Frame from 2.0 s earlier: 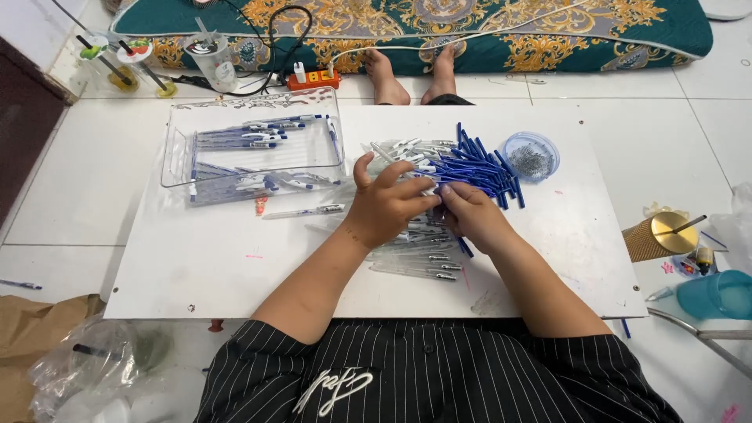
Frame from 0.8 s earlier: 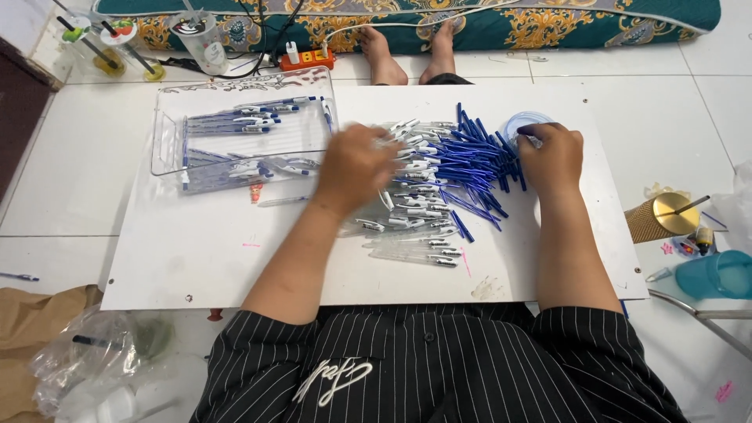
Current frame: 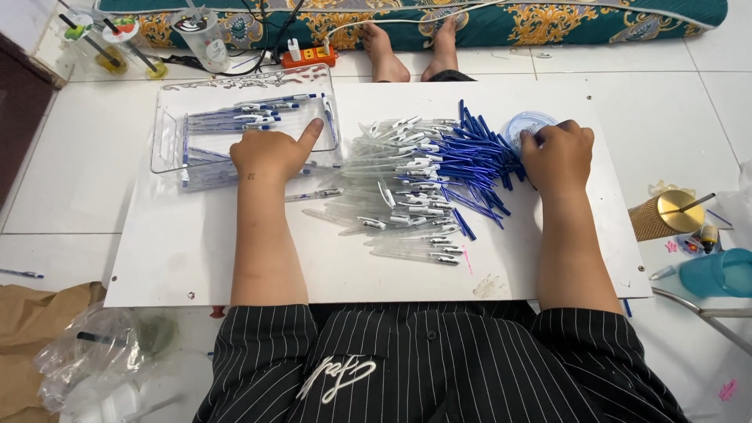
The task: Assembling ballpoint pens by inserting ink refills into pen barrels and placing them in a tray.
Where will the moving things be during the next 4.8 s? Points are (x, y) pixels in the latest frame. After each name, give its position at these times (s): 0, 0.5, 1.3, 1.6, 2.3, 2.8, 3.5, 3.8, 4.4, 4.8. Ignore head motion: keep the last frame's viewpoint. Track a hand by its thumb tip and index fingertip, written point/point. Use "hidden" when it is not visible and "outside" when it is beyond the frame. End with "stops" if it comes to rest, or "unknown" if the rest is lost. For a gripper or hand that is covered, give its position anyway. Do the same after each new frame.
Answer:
bunch of clear pens with blue refills: (282, 162) (298, 120) (414, 172) (412, 170) (390, 151) (393, 154) (414, 166) (413, 167) (397, 161) hidden
left hand: (319, 117)/(292, 159) (322, 103)/(297, 126) (432, 184)/(455, 168) (425, 178)/(454, 169) (393, 154)/(427, 144) (393, 157)/(430, 147) (424, 165)/(445, 166) (427, 168)/(441, 177) (420, 168)/(437, 167) (403, 151)/(412, 144)
right hand: (527, 136)/(538, 140) (540, 120)/(547, 115) (466, 170)/(463, 175) (461, 169)/(459, 181) (484, 140)/(488, 142) (477, 151)/(473, 146) (462, 157)/(442, 168) (456, 158)/(439, 182) (483, 151)/(469, 146) (529, 136)/(529, 124)

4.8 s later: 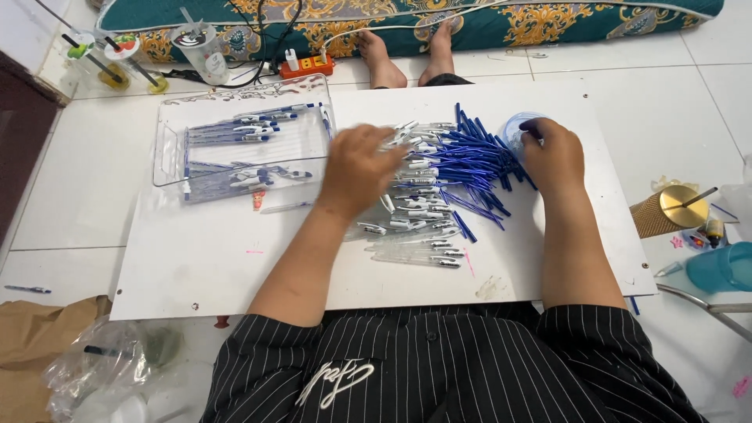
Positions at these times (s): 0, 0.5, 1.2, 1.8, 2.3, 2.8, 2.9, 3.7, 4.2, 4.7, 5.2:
bunch of clear pens with blue refills: (280, 175) (281, 175) (278, 155) (394, 161) (402, 170) (390, 164) (388, 161) (386, 159) (397, 161) (405, 168) (377, 158)
left hand: (399, 156)/(408, 148) (320, 128)/(299, 143) (312, 114)/(298, 150) (433, 201)/(427, 159) (414, 176)/(427, 174) (400, 167)/(428, 161) (394, 165)/(421, 159) (395, 161)/(418, 157) (406, 161)/(424, 163) (420, 169)/(431, 175) (410, 169)/(419, 162)
right hand: (525, 136)/(525, 124) (520, 139)/(526, 135) (524, 126)/(531, 135) (425, 200)/(425, 190) (439, 179)/(434, 176) (465, 158)/(459, 167) (478, 151)/(470, 160) (468, 158)/(465, 152) (457, 156)/(447, 153) (446, 161)/(435, 184) (521, 125)/(524, 116)

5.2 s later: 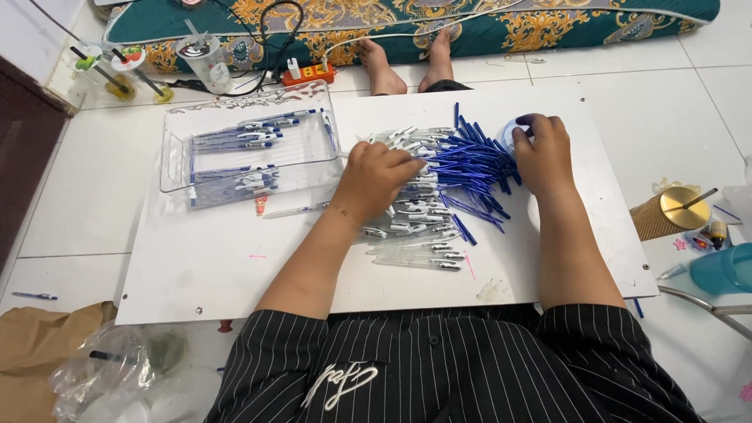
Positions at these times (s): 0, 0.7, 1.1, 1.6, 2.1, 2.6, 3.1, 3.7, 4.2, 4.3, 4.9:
bunch of clear pens with blue refills: (237, 141) (230, 142) (240, 144) (354, 137) (405, 176) (406, 174) (394, 167) (406, 173) (395, 166) stops
left hand: (411, 172)/(419, 165) (277, 135)/(258, 120) (273, 150)/(274, 139) (370, 139)/(381, 121) (412, 186)/(442, 165) (417, 182)/(441, 168) (399, 175)/(424, 167) (414, 179)/(435, 172) (400, 174)/(431, 160) (399, 174)/(429, 157) (404, 173)/(426, 164)
right hand: (520, 128)/(522, 119) (527, 135)/(533, 132) (514, 143)/(521, 138) (452, 169)/(447, 156) (444, 176)/(444, 188) (456, 166)/(457, 186) (483, 161)/(484, 159) (443, 176)/(439, 170) (479, 151)/(475, 154) (492, 143)/(485, 147) (483, 143)/(483, 141)

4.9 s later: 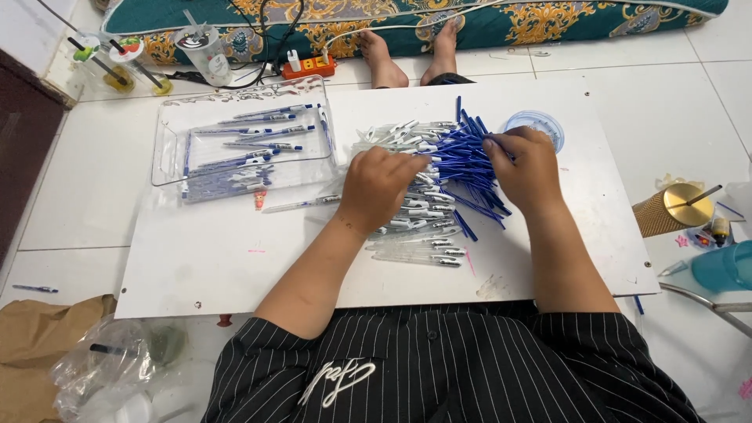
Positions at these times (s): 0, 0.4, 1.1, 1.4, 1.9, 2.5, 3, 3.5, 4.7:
bunch of clear pens with blue refills: (267, 114) (267, 114) (267, 114) (267, 114) (277, 116) (278, 122) (410, 158) (412, 170) (411, 165)
left hand: (404, 169)/(427, 160) (430, 179)/(439, 184) (417, 177)/(422, 165) (410, 164)/(408, 153) (274, 129)/(272, 110) (277, 119)/(276, 123) (426, 161)/(433, 149) (425, 181)/(435, 164) (424, 165)/(445, 167)
right hand: (486, 139)/(486, 137) (455, 158)/(435, 178) (522, 122)/(524, 119) (524, 132)/(529, 127) (526, 128)/(534, 123) (513, 129)/(519, 112) (466, 159)/(454, 149) (446, 173)/(444, 180) (454, 157)/(437, 165)

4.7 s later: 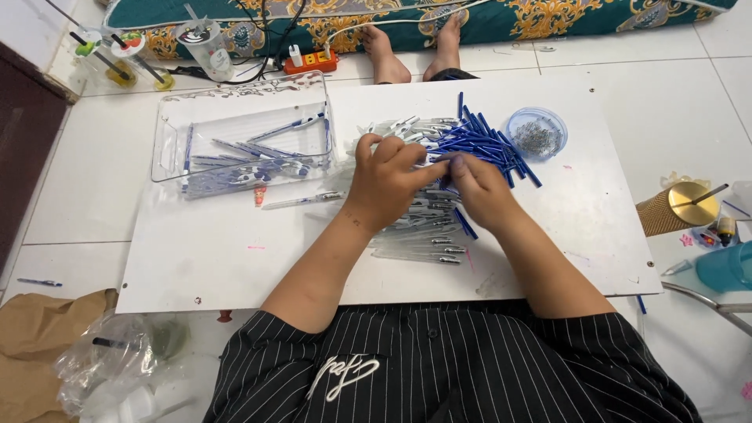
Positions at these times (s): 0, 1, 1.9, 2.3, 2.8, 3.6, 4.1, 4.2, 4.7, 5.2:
bunch of clear pens with blue refills: (409, 165) (404, 163) (380, 144) (377, 143) (413, 164) (387, 140) hidden hidden hidden hidden
bunch of clear pens with blue refills: (287, 128) (287, 128) (287, 128) (287, 128) (287, 128) (287, 128) (287, 128) (286, 123) (267, 125) (263, 79)
left hand: (423, 164)/(444, 166) (411, 168)/(429, 172) (384, 150)/(416, 144) (383, 150)/(410, 145) (435, 172)/(454, 168) (405, 166)/(418, 150) (261, 130)/(263, 112) (259, 135)/(265, 122) (276, 136)/(280, 124) (228, 102)/(229, 97)
right hand: (453, 156)/(436, 164) (433, 179)/(426, 170) (483, 146)/(479, 140) (490, 156)/(488, 143) (483, 145)/(444, 154) (532, 127)/(539, 122) (523, 131)/(529, 126) (515, 133)/(522, 127) (505, 139)/(507, 131) (511, 129)/(508, 121)

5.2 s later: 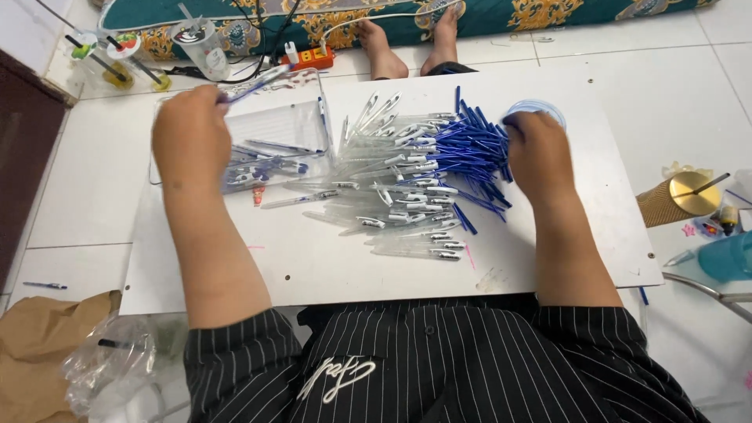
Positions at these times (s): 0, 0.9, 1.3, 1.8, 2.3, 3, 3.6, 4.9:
bunch of clear pens with blue refills: (247, 87) (378, 159) (391, 169) (394, 171) (391, 168) (382, 158) (391, 162) (389, 154)
left hand: (220, 106)/(222, 100) (406, 171)/(412, 145) (402, 175)/(417, 165) (409, 175)/(436, 162) (402, 170)/(444, 158) (399, 161)/(423, 148) (408, 160)/(426, 162) (406, 156)/(428, 160)
right hand: (509, 125)/(506, 117) (453, 160)/(453, 152) (452, 159)/(447, 168) (455, 155)/(451, 174) (465, 150)/(464, 174) (462, 151)/(468, 151) (449, 155)/(436, 172) (469, 140)/(457, 148)

